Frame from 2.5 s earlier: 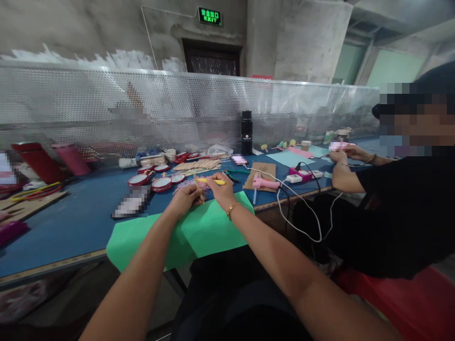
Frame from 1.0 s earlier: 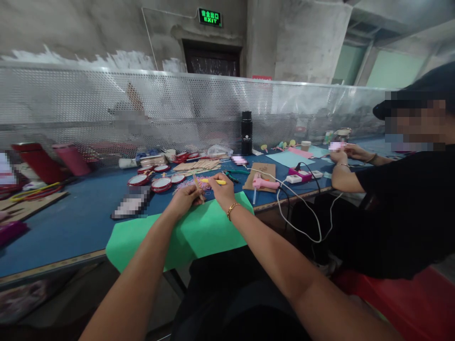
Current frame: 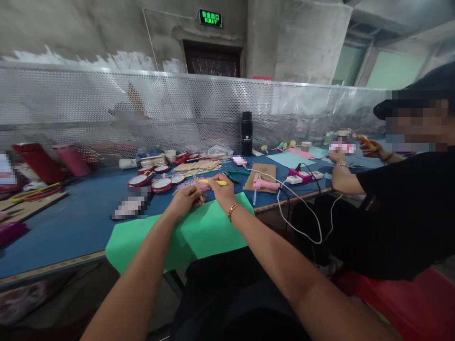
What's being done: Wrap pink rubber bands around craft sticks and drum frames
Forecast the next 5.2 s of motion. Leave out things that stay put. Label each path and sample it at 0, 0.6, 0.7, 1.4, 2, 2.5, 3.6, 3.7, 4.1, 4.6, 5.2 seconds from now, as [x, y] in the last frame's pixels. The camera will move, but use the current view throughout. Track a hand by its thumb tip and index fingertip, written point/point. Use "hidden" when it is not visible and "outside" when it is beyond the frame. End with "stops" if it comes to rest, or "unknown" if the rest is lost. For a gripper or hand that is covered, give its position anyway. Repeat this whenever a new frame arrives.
wooden craft stick: [198, 189] [199, 189] [198, 189] [198, 190] [187, 187] [190, 185] [181, 185] [182, 184] [184, 185] [181, 184] [186, 183]
yellow marker: [213, 182] [216, 180] [218, 178] [224, 171] [217, 173] [206, 185] [202, 187] [203, 188] [201, 189] [206, 184] [214, 184]
left hand: [209, 191]/[203, 197] [210, 191]/[203, 197] [209, 190]/[203, 197] [208, 191]/[203, 197] [197, 183]/[195, 190] [203, 188]/[197, 191] [193, 185]/[188, 188] [193, 185]/[189, 188] [197, 187]/[193, 188] [192, 184]/[191, 184] [193, 187]/[194, 187]
right hand: [210, 178]/[211, 184] [212, 177]/[212, 183] [215, 175]/[214, 179] [223, 178]/[223, 174] [207, 180]/[209, 175] [197, 194]/[199, 182] [200, 190]/[198, 186] [201, 190]/[198, 186] [200, 191]/[200, 190] [211, 186]/[206, 183] [223, 179]/[222, 179]

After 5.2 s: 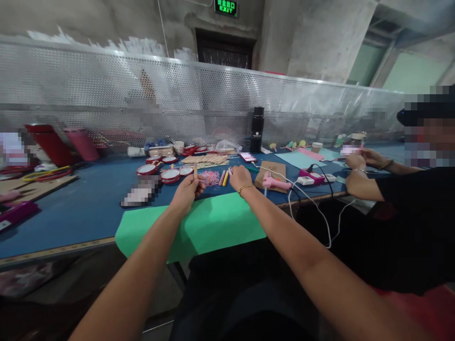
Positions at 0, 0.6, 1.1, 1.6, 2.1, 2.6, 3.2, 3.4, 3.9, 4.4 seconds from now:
wooden craft stick: [196, 175] [192, 177] [191, 174] [213, 178] [216, 185] stops
pink marker: [222, 178] [216, 175] [226, 171] [243, 171] [233, 177] stops
left hand: [203, 179]/[203, 179] [205, 177]/[201, 176] [201, 178]/[198, 178] [221, 181]/[219, 186] [225, 189]/[220, 190] stops
right hand: [232, 174]/[231, 174] [223, 181]/[222, 182] [230, 175]/[230, 175] [237, 163]/[241, 170] [224, 173]/[225, 175] [224, 175]/[225, 182] stops

